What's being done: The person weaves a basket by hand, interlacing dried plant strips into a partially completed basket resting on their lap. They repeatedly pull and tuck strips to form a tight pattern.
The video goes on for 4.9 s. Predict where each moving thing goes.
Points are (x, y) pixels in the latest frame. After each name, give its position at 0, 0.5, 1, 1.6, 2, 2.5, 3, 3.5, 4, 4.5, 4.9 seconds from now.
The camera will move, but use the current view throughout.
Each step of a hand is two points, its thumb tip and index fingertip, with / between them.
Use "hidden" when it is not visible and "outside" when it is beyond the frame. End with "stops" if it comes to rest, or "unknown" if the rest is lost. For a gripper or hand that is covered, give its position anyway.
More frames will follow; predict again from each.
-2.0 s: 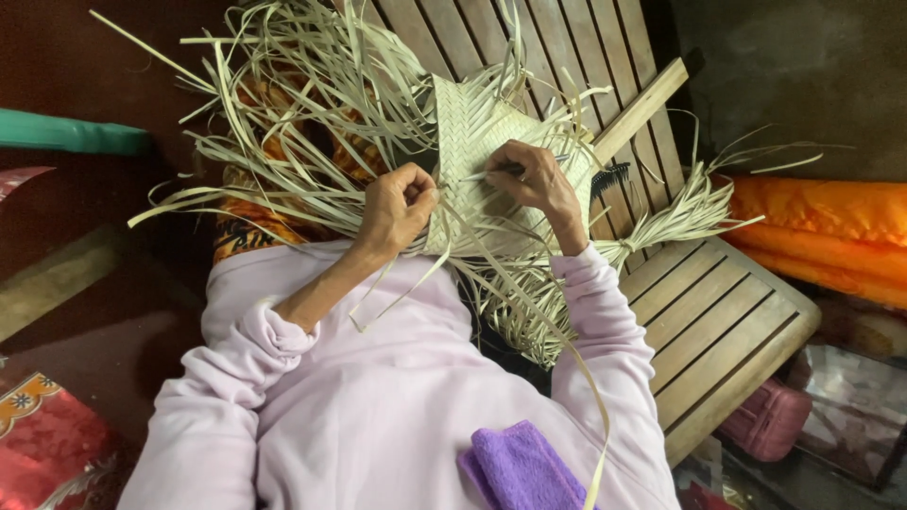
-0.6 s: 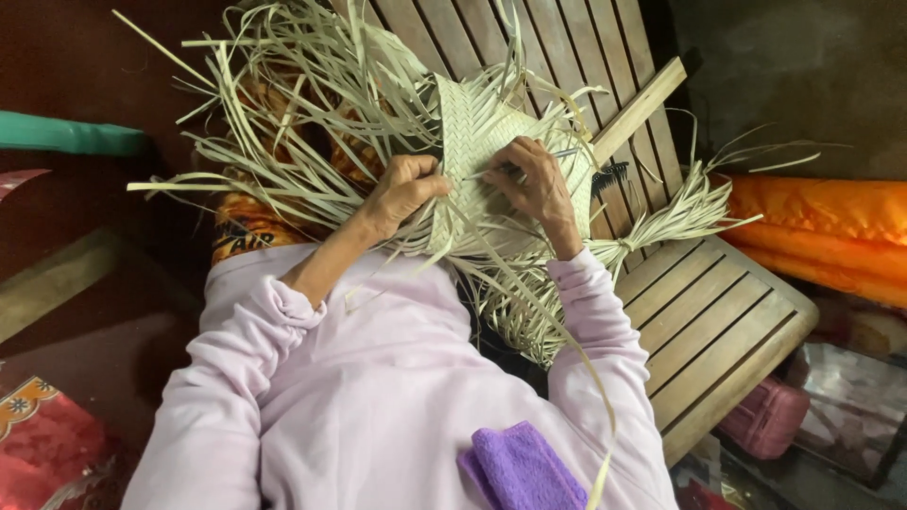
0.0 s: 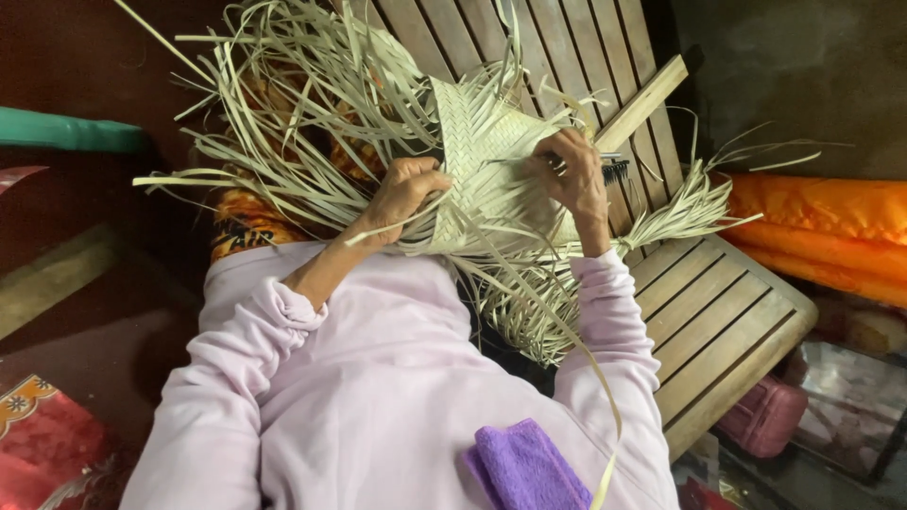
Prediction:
thin metal weaving tool: (556, 159) (633, 127) (513, 162) (539, 148) (540, 144) (540, 147) (549, 139) (593, 126) (610, 119) (488, 197) (480, 190)
dried plant strip: (425, 210) (546, 144) hidden hidden hidden hidden hidden hidden hidden hidden hidden
left hand: (452, 178)/(433, 193) (450, 168)/(436, 194) (454, 166)/(445, 201) (439, 164)/(448, 175) (443, 208)/(423, 202) (460, 197)/(457, 190) (463, 203)/(452, 193) (453, 202)/(436, 204) (450, 186)/(439, 163) (461, 190)/(456, 196) (458, 183)/(458, 192)
right hand: (527, 157)/(533, 154) (625, 99)/(627, 114) (494, 164)/(480, 147) (521, 146)/(521, 141) (519, 141)/(522, 134) (518, 143)/(523, 137) (529, 132)/(534, 127) (570, 105)/(576, 106) (589, 97)/(597, 104) (459, 204)/(461, 194) (464, 192)/(462, 189)

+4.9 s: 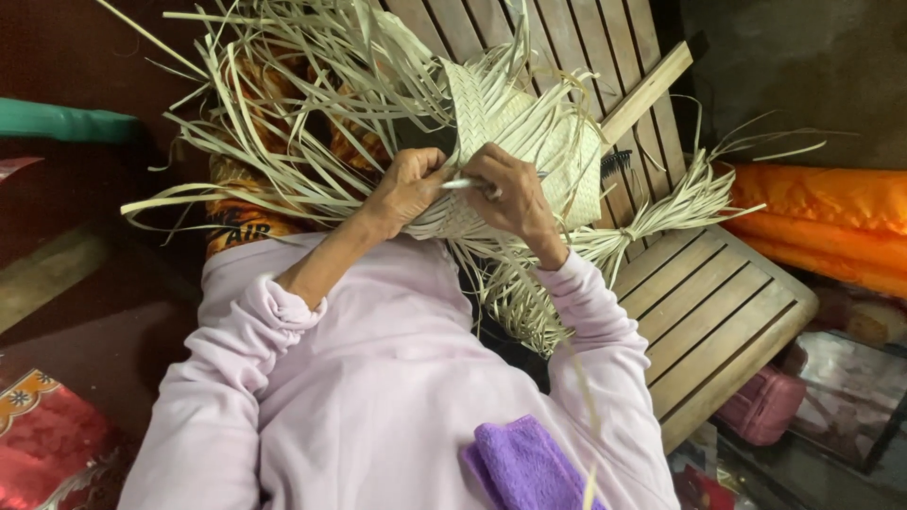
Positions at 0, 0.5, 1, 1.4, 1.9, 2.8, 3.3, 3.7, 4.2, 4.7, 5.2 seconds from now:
thin metal weaving tool: (482, 181) (479, 178) (470, 164) (461, 154) (506, 152) (512, 135) (511, 136) (505, 141) (510, 145) (537, 153) (546, 177)
long dried plant strip: (575, 366) (575, 366) (575, 366) (575, 366) (575, 366) (655, 254) (612, 268) (613, 269) (625, 284) (623, 301) (589, 321)
left hand: (459, 174)/(459, 183) (471, 171)/(461, 189) (475, 196)/(464, 197) (470, 187)/(470, 191) (461, 182)/(456, 189) (449, 177)/(445, 174) (454, 181)/(449, 179) (460, 191)/(450, 188) stops
right hand: (465, 184)/(464, 180) (464, 183)/(460, 176) (457, 166)/(458, 165) (457, 156)/(454, 157) (481, 157)/(480, 151) (493, 137)/(496, 130) (497, 150)/(502, 145) (493, 156)/(500, 151) (496, 157)/(502, 156) (503, 156)/(510, 153) (516, 159)/(520, 155)

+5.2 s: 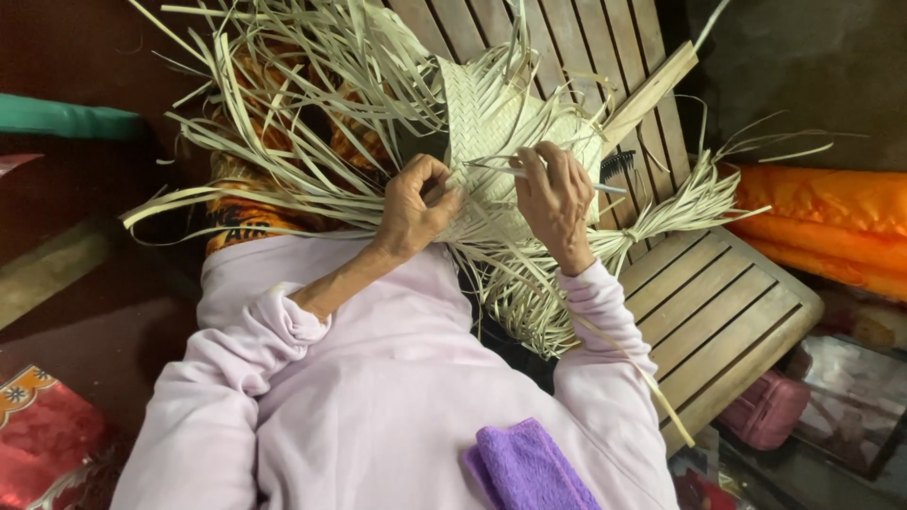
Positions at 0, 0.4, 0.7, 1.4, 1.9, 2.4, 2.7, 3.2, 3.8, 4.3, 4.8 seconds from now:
thin metal weaving tool: (546, 176) (554, 157) (545, 119) (545, 98) (541, 114) (538, 113) (543, 113) (549, 109) (560, 96) stops
long dried plant strip: (581, 320) (570, 316) (594, 303) (589, 301) (558, 254) (550, 248) (550, 249) (546, 241) (550, 237) (550, 230) (527, 164)
left hand: (458, 189)/(447, 188) (458, 190)/(448, 187) (460, 191)/(449, 187) (454, 186)/(444, 186) (450, 172)/(441, 177) (448, 179)/(446, 180) (450, 188)/(446, 186) (450, 178)/(443, 173) (446, 174)/(444, 180) (448, 167)/(450, 178) (460, 163)/(460, 154)
right hand: (516, 157)/(520, 152) (539, 137)/(540, 135) (520, 113)/(526, 145) (525, 105)/(538, 122) (527, 110)/(532, 119) (526, 105)/(533, 115) (531, 102)/(538, 114) (532, 100)/(542, 111) (552, 87)/(558, 102) stops

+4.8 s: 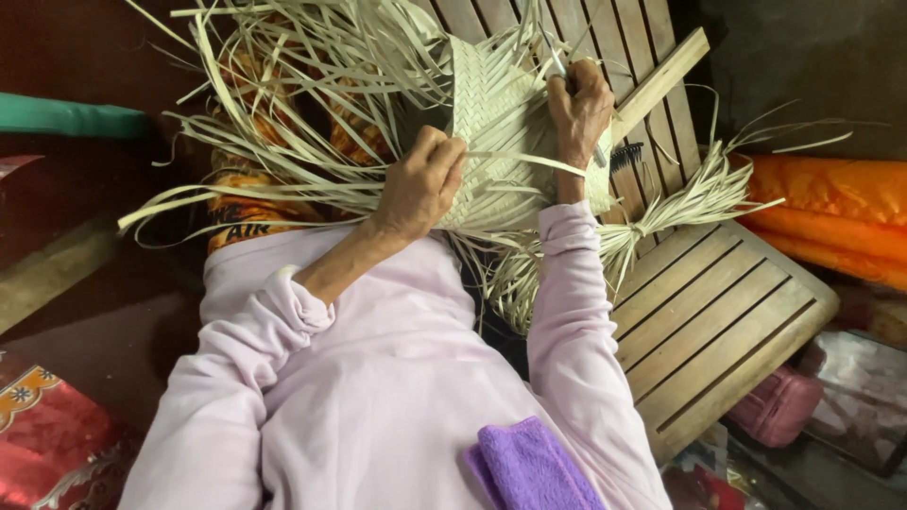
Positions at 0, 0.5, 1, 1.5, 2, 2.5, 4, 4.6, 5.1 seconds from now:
thin metal weaving tool: (568, 85) (561, 89) (561, 89) (594, 88) (440, 57) (389, 33) (593, 187) (586, 179) (535, 161)
long dried plant strip: (531, 159) (526, 104) (418, 72) (408, 67) (438, 112) (420, 119) (395, 115) stops
left hand: (463, 158)/(463, 148) (439, 141)/(432, 153) (440, 156)/(438, 166) (446, 158)/(439, 175) (475, 194)/(436, 193) (468, 209)/(461, 215) (464, 176)/(458, 200) (464, 177)/(458, 196) (443, 175)/(448, 164)
right hand: (560, 71)/(566, 88) (553, 77)/(558, 87) (547, 81)/(555, 93) (569, 79)/(584, 79) (425, 81)/(425, 91) (381, 34)/(382, 54) (519, 185)/(523, 194) (520, 185)/(518, 193) (486, 177)/(496, 174)

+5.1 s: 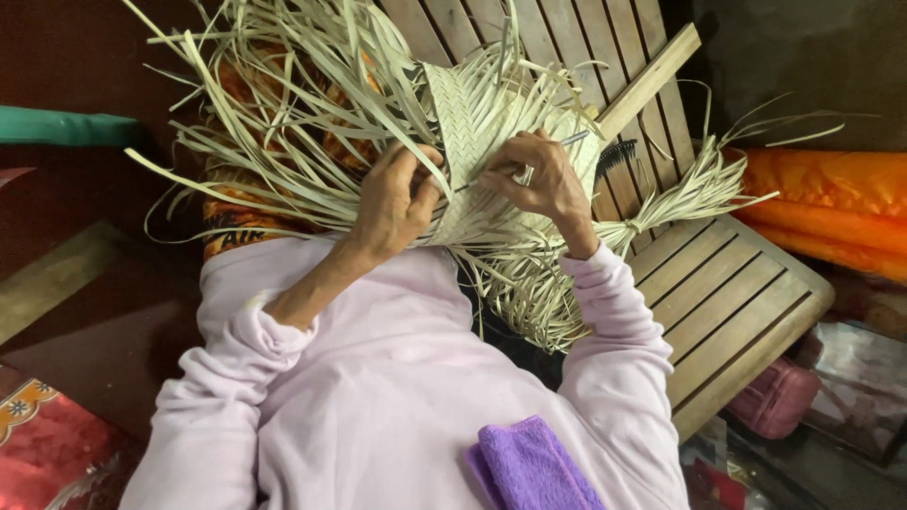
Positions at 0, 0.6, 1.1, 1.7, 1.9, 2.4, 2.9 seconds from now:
thin metal weaving tool: (527, 162) (513, 150) (513, 137) (512, 117) stops
long dried plant strip: (385, 122) (343, 129) (321, 147) (270, 135) (302, 158) (413, 212) (448, 193)
left hand: (437, 177)/(441, 166) outside/(246, 24) (246, 55)/(271, 67) outside/(198, 3) (272, 45)/(290, 61) (419, 200)/(417, 225) (452, 199)/(456, 185)
right hand: (480, 178)/(490, 175) (453, 174)/(466, 170) (444, 163)/(453, 144) (424, 216)/(436, 217) (433, 249)/(435, 234) (481, 169)/(482, 143) (460, 192)/(456, 191)

